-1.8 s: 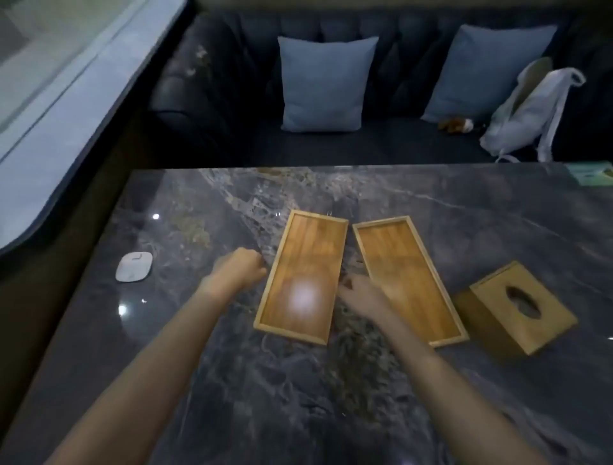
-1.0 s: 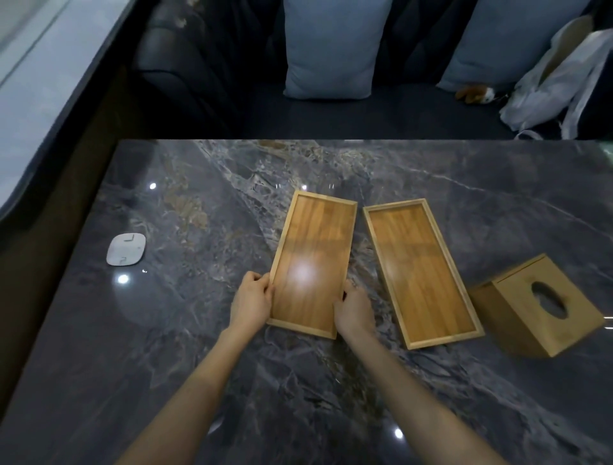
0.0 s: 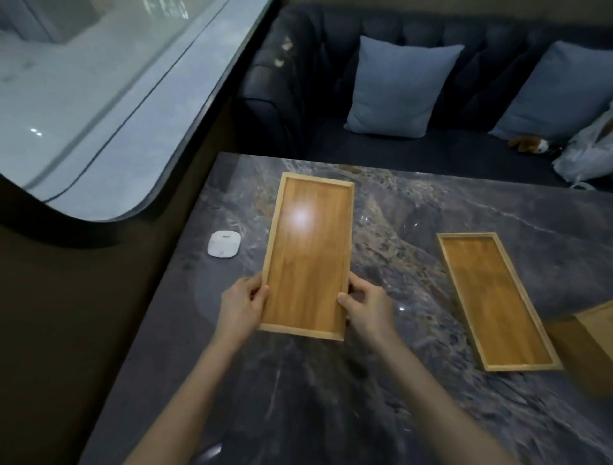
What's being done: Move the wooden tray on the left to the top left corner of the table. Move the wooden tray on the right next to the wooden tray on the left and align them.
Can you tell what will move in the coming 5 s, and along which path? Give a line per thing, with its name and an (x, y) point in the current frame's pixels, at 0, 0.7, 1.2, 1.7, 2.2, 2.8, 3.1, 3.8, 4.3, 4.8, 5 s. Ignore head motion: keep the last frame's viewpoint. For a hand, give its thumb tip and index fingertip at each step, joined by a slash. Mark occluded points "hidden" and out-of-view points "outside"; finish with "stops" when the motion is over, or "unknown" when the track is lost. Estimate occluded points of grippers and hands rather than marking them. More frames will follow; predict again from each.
shallow rectangular wooden tray: (310, 254) (210, 274) (205, 278) (200, 279) (199, 278) (203, 275) stops
rectangular wooden tray: (495, 298) (495, 298) (495, 298) (495, 298) (495, 298) (495, 298) (495, 298) (495, 298) (495, 298) (471, 297) (464, 296)
left hand: (264, 282)/(264, 278) (170, 300)/(174, 292) (164, 306)/(166, 296) (158, 307)/(158, 296) (154, 312)/(152, 288) (156, 307)/(158, 289) (155, 306)/(157, 289) (200, 280)/(194, 284) (413, 255)/(394, 267) (484, 291)/(465, 290) (481, 299)/(456, 293)
right hand: (342, 293)/(343, 268) (238, 303)/(239, 288) (228, 306)/(227, 297) (223, 307)/(224, 305) (220, 306)/(222, 301) (224, 303)/(226, 301) (223, 302)/(224, 301) (263, 296)/(267, 298) (495, 310)/(488, 310) (568, 367)/(561, 371) (552, 355)/(550, 359)

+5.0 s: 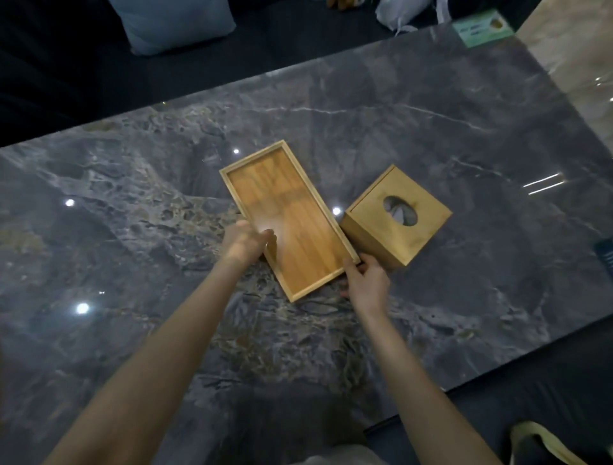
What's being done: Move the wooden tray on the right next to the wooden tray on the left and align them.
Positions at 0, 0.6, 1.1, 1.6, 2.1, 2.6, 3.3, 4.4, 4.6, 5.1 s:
rectangular wooden tray: (288, 220) (287, 221) (229, 195) (68, 252) (68, 307) (76, 311) (72, 313) (73, 312) (75, 310) (63, 313)
left hand: (272, 230)/(255, 232) (264, 240)/(259, 225) (190, 230)/(178, 215) outside outside outside outside outside outside outside
right hand: (344, 256)/(354, 254) (337, 267)/(343, 261) (287, 249)/(291, 244) (88, 323)/(97, 309) (71, 369)/(75, 367) (79, 361)/(89, 363) (84, 365)/(99, 362) (69, 334)/(90, 315) (69, 329)/(85, 305) (66, 332)/(81, 305)

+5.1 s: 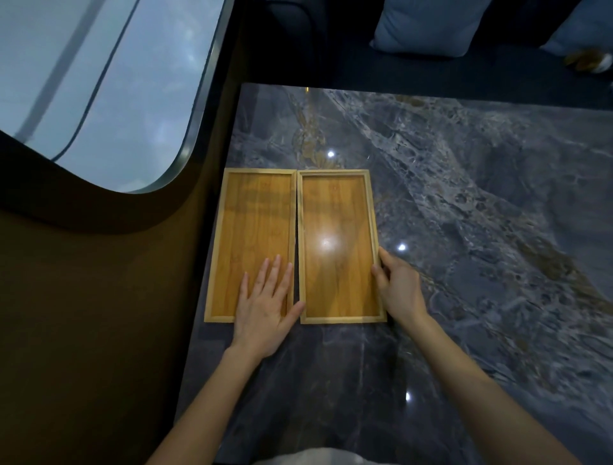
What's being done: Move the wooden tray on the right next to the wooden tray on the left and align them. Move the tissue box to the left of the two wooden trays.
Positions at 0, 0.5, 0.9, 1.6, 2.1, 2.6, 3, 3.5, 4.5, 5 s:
wooden tissue box: outside outside outside outside outside outside outside outside (610, 283) (601, 282)
left hand: (303, 300)/(287, 259) (306, 303)/(291, 259) (302, 302)/(291, 259) (288, 296)/(289, 262) (285, 327)/(297, 300) (292, 327)/(296, 300) (289, 328)/(296, 299) (309, 326)/(301, 304) outside outside
right hand: (376, 264)/(382, 246) (375, 266)/(377, 249) (372, 268)/(377, 249) (369, 271)/(370, 250) (371, 295)/(381, 268) (372, 296)/(381, 268) (372, 296)/(379, 269) (375, 304)/(375, 286) outside outside

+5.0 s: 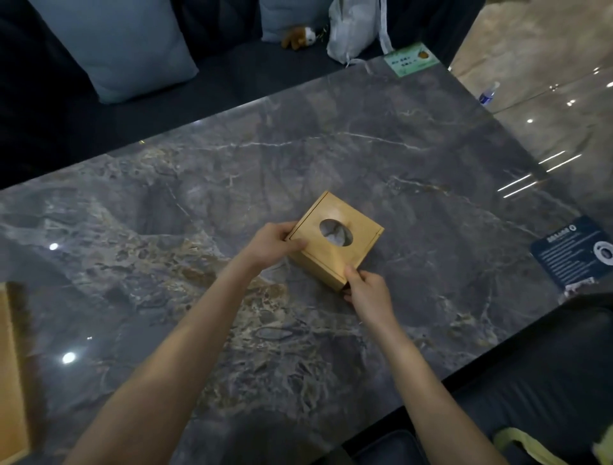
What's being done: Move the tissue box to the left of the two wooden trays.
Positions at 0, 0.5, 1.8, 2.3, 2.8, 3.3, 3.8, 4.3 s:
wooden tissue box: (333, 240) (210, 273) outside outside outside outside outside outside
left hand: (306, 243)/(310, 236) (188, 280)/(196, 254) outside outside outside outside outside outside
right hand: (345, 263)/(337, 285) (246, 293)/(247, 319) outside outside outside outside outside outside

